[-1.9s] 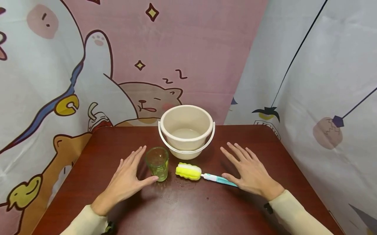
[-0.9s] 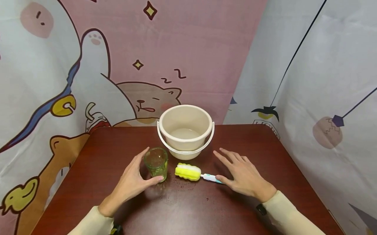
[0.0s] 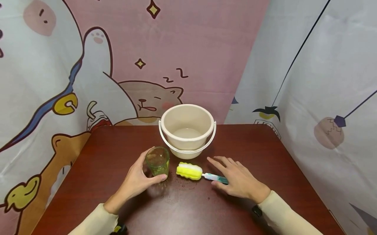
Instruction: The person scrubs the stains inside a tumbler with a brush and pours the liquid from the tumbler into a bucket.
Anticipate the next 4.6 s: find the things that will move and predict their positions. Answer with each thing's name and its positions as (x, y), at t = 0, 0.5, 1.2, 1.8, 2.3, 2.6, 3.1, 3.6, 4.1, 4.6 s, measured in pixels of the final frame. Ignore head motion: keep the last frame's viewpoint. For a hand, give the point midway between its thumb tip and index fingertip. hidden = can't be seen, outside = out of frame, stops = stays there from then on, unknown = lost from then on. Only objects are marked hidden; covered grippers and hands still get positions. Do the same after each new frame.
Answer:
green translucent tumbler: (158, 164) (158, 164) (158, 164) (161, 165) (165, 167) (168, 168) (171, 171) stops
yellow sponge brush with teal handle: (207, 176) (207, 176) (207, 176) (208, 174) (211, 173) (216, 172) (222, 171) (223, 166) (219, 162) (207, 156)
left hand: (164, 162) (166, 161) (167, 162) (168, 163) (175, 165) (178, 167) (179, 170) stops
right hand: (214, 171) (213, 173) (215, 174) (216, 175) (219, 175) (224, 175) (230, 173) (232, 169) (227, 164) (217, 155)

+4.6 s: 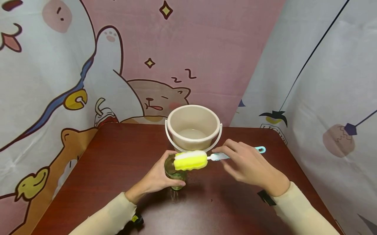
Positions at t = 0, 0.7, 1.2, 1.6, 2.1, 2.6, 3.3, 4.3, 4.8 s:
yellow sponge brush with teal handle: (213, 157) (197, 151) (190, 150) (187, 151) (183, 158) (183, 162) (184, 162) (187, 155) (182, 152)
right hand: (223, 157) (206, 146) (203, 151) (196, 153) (188, 159) (183, 161) (185, 162) (193, 152) (189, 148)

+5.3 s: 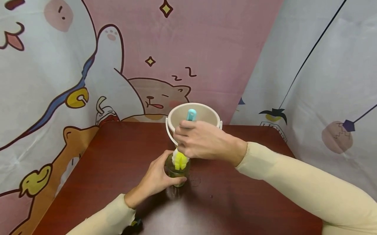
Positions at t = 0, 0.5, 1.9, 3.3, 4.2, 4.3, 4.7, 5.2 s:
yellow sponge brush with teal handle: (184, 146) (186, 147) (181, 147) (191, 151) (187, 153) (187, 153) (185, 150) (185, 148)
right hand: (190, 141) (190, 143) (187, 143) (204, 150) (195, 151) (195, 150) (192, 148) (190, 145)

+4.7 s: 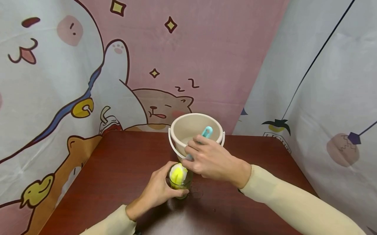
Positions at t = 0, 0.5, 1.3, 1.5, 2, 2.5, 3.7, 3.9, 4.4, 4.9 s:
yellow sponge brush with teal handle: (187, 160) (187, 158) (192, 159) (193, 160) (193, 163) (187, 165) (186, 158) (187, 158) (192, 159) (196, 162)
right hand: (195, 158) (193, 155) (201, 157) (203, 159) (204, 164) (195, 165) (192, 156) (194, 157) (204, 158) (207, 160)

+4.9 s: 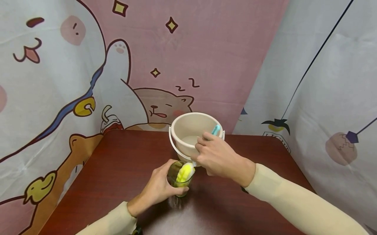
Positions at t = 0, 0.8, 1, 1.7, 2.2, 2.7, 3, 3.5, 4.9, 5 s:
yellow sponge brush with teal handle: (196, 160) (190, 164) (188, 163) (185, 165) (186, 161) (190, 158) (188, 159) (186, 157) (192, 158) (192, 159)
right hand: (207, 158) (198, 164) (196, 162) (191, 165) (193, 163) (197, 156) (194, 156) (192, 156) (199, 158) (199, 158)

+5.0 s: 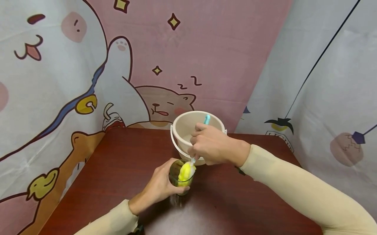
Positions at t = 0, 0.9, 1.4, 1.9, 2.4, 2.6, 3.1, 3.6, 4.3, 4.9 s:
yellow sponge brush with teal handle: (194, 158) (191, 159) (188, 158) (188, 156) (190, 157) (191, 158) (192, 159) (193, 161) (187, 160) (186, 158)
right hand: (201, 157) (198, 158) (196, 159) (195, 155) (197, 155) (198, 156) (201, 159) (202, 163) (195, 164) (191, 157)

